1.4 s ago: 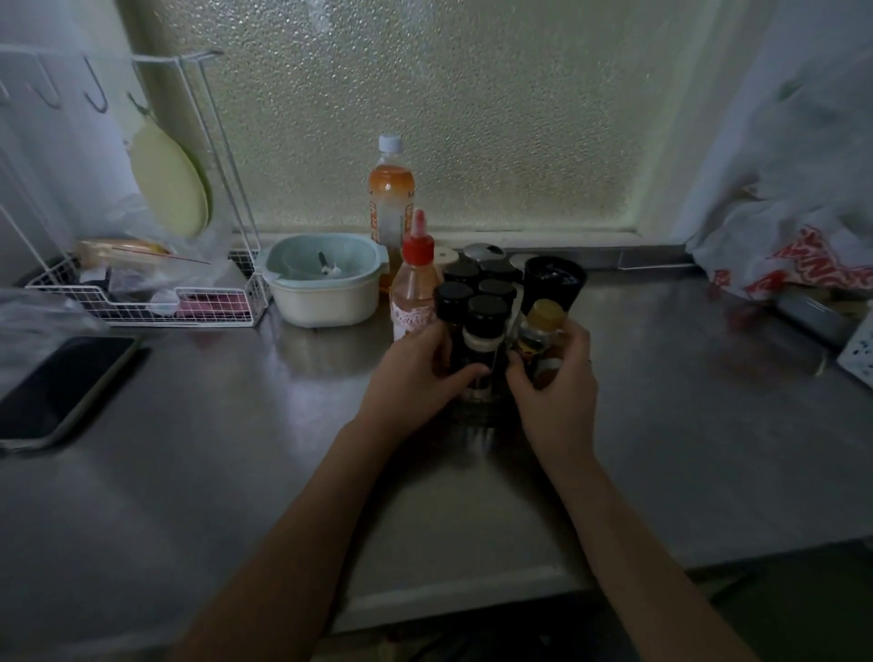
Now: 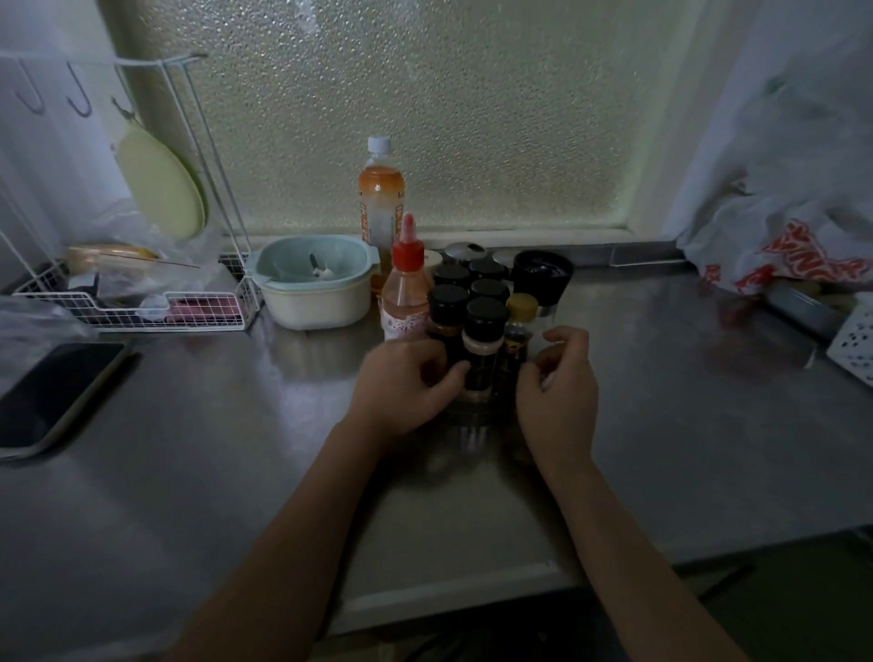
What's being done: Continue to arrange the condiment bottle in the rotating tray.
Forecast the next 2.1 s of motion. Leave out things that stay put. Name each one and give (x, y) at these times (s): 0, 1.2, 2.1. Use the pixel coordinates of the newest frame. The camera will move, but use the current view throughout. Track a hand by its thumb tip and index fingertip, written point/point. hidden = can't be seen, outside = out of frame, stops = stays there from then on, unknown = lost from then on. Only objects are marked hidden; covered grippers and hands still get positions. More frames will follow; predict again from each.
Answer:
small yellow-capped condiment bottle: (516, 336) (514, 288) (509, 276)
round rotating condiment tray: (475, 385) (472, 322) (469, 312)
left hand: (462, 362)/(436, 384) (413, 302)/(408, 302) (411, 288)/(406, 295)
right hand: (531, 365)/(542, 340) (534, 306)/(534, 298) (526, 296)/(527, 293)

